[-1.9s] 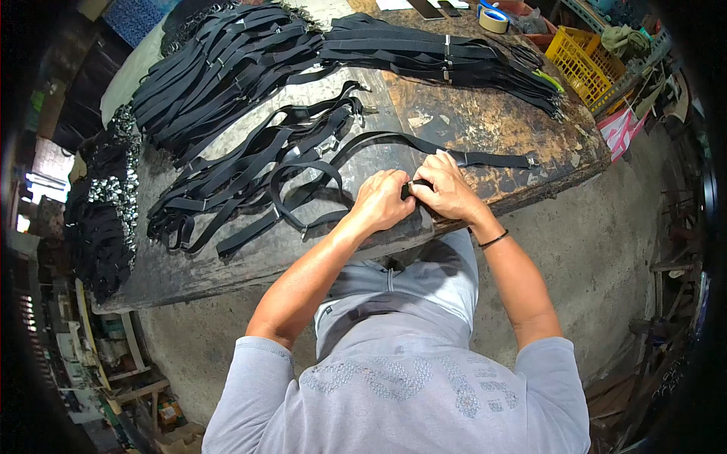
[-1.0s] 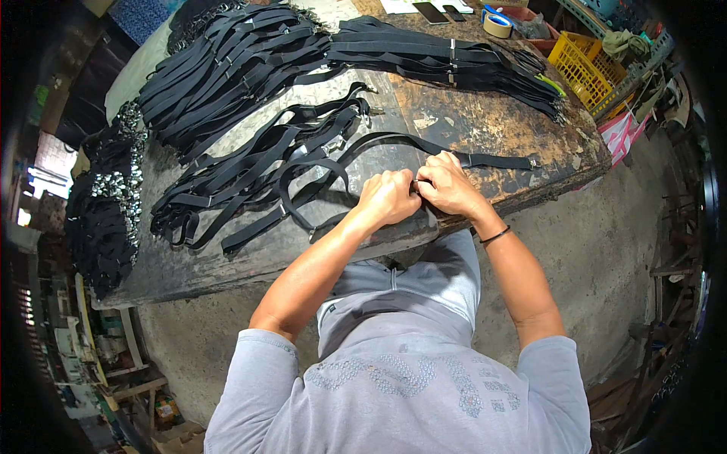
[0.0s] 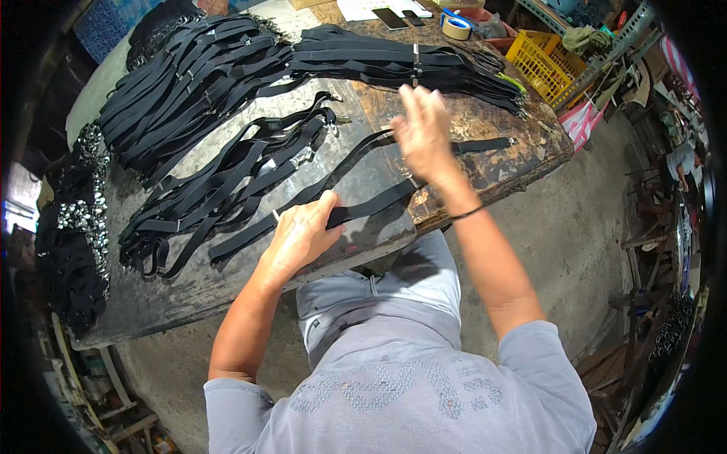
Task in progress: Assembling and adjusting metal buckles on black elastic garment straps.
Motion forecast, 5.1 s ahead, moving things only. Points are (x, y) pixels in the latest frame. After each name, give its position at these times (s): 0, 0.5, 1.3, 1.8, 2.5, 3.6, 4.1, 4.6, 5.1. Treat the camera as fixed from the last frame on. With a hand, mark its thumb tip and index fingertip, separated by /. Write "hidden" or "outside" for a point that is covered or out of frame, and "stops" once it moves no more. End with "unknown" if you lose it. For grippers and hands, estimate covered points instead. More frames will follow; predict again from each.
black Y-shaped elastic suspenders with metal buckles: (384, 199) (358, 222) (349, 238) (305, 260) (359, 218) (334, 208) (329, 202) stops
left hand: (340, 230)/(336, 206) (311, 273)/(301, 255) (281, 292)/(280, 288) (176, 349)/(172, 348) (253, 263)/(241, 262) (278, 239)/(269, 223) (283, 240)/(275, 221) (273, 237)/(265, 215) (257, 228)/(253, 203)
right hand: (391, 121)/(405, 90) (377, 154)/(387, 124) (389, 149)/(396, 121) (401, 143)/(408, 115) (391, 146)/(402, 115) (302, 211)/(285, 199) (301, 216)/(297, 208) (294, 222)/(278, 200) (289, 217)/(279, 196)

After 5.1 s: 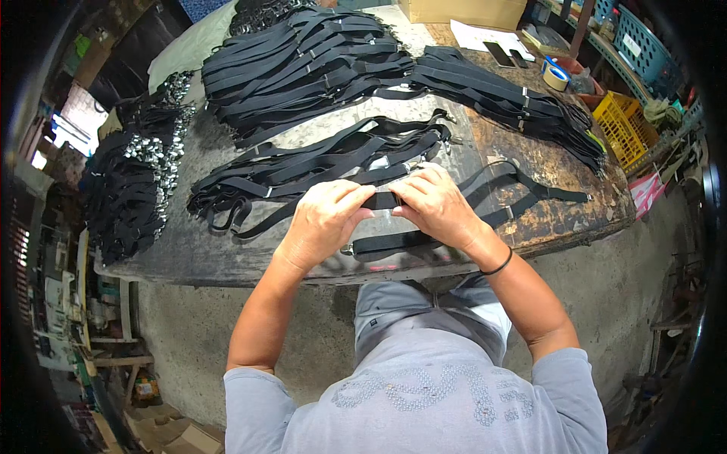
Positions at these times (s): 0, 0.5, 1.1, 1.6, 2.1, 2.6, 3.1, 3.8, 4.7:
black Y-shaped elastic suspenders with metal buckles: (437, 204) (430, 183) (455, 173) (468, 174) (490, 175) (493, 177) (493, 177) (497, 179) (499, 180)
left hand: (367, 214)/(371, 190) (326, 186)/(330, 165) (446, 182)/(453, 156) (427, 176)/(446, 161) (483, 186)/(484, 161) (487, 183)/(489, 164) (487, 185)/(490, 168) (496, 189)/(498, 169) (501, 189)/(504, 169)
right hand: (395, 213)/(394, 191) (429, 191)/(430, 174) (454, 180)/(455, 166) (482, 180)/(484, 168) (511, 175)/(512, 160) (539, 180)/(538, 184) (539, 178)/(538, 179) (506, 174)/(503, 177) (510, 181)/(509, 179)

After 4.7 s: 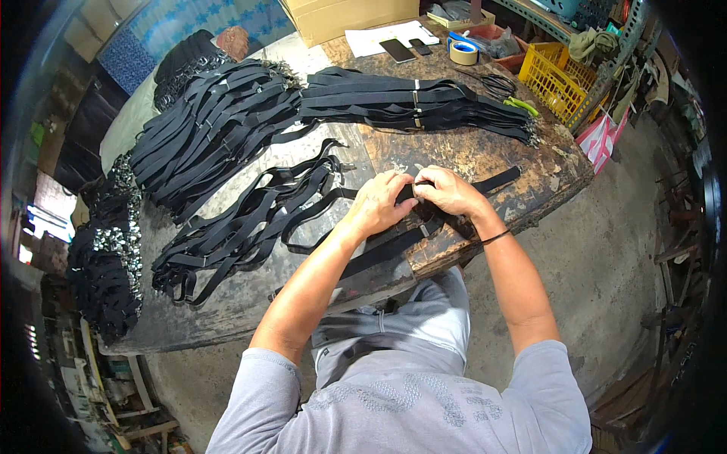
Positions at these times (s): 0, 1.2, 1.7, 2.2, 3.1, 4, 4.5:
black Y-shaped elastic suspenders with metal buckles: (407, 193) (408, 189) (409, 190) (381, 207) (369, 227) (373, 257) (335, 259)
left hand: (411, 202)/(410, 180) (414, 196)/(407, 178) (408, 202)/(403, 182) (341, 232)/(346, 206) (320, 258)/(321, 264) (291, 333)/(283, 326) (201, 328)/(200, 329)
right hand: (419, 191)/(420, 187) (418, 183)/(422, 188) (415, 184)/(422, 187) (422, 189)/(429, 182) (393, 165)/(405, 145) (409, 161)/(419, 150) (418, 154)/(427, 144)

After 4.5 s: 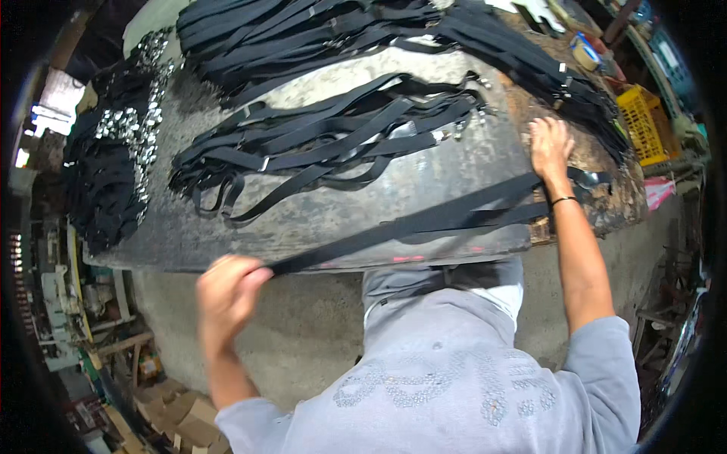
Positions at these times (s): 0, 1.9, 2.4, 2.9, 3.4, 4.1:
black Y-shaped elastic suspenders with metal buckles: (460, 208) outside hidden outside (600, 22) (633, 89)

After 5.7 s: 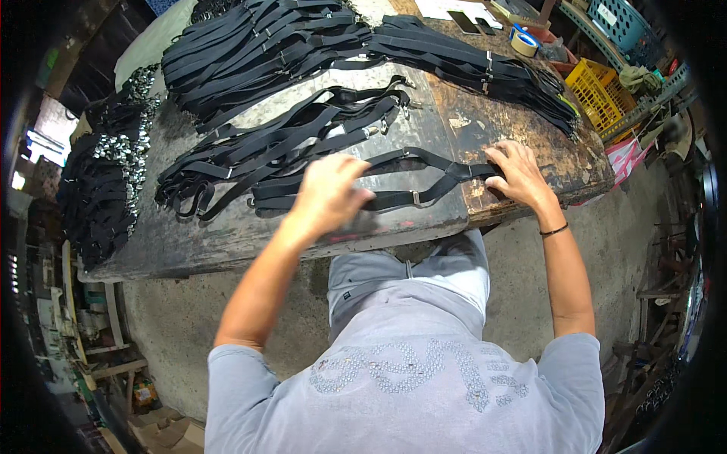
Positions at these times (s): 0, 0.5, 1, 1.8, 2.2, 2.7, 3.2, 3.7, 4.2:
black Y-shaped elastic suspenders with metal buckles: (395, 200) (407, 195) stops
left hand: (367, 198)/(367, 164) (408, 200)/(402, 193) (409, 205)/(405, 198) (414, 210)/(412, 187) (413, 207)/(412, 190) (411, 205)/(410, 187) (409, 208)/(411, 186) (411, 208)/(412, 187) (406, 197)/(406, 187)
right hand: (492, 175)/(492, 152) (422, 199)/(422, 191) (414, 201)/(419, 197) (420, 185)/(423, 186) (421, 186)/(425, 188) (419, 185)/(422, 187) (421, 185)/(423, 187) (416, 196)/(421, 190) (418, 196)/(426, 194)

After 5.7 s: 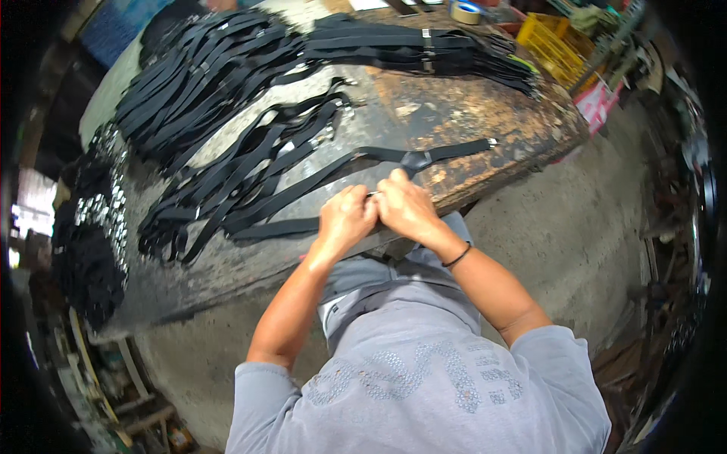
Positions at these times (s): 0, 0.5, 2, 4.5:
black Y-shaped elastic suspenders with metal buckles: (371, 196) (386, 182) (350, 183) (484, 23)
left hand: (372, 200)/(364, 196) (358, 192)/(351, 196) (395, 203)/(378, 185) (446, 241)/(453, 230)
right hand: (377, 195)/(382, 195) (405, 145)/(416, 123) (425, 147)/(428, 139) unknown

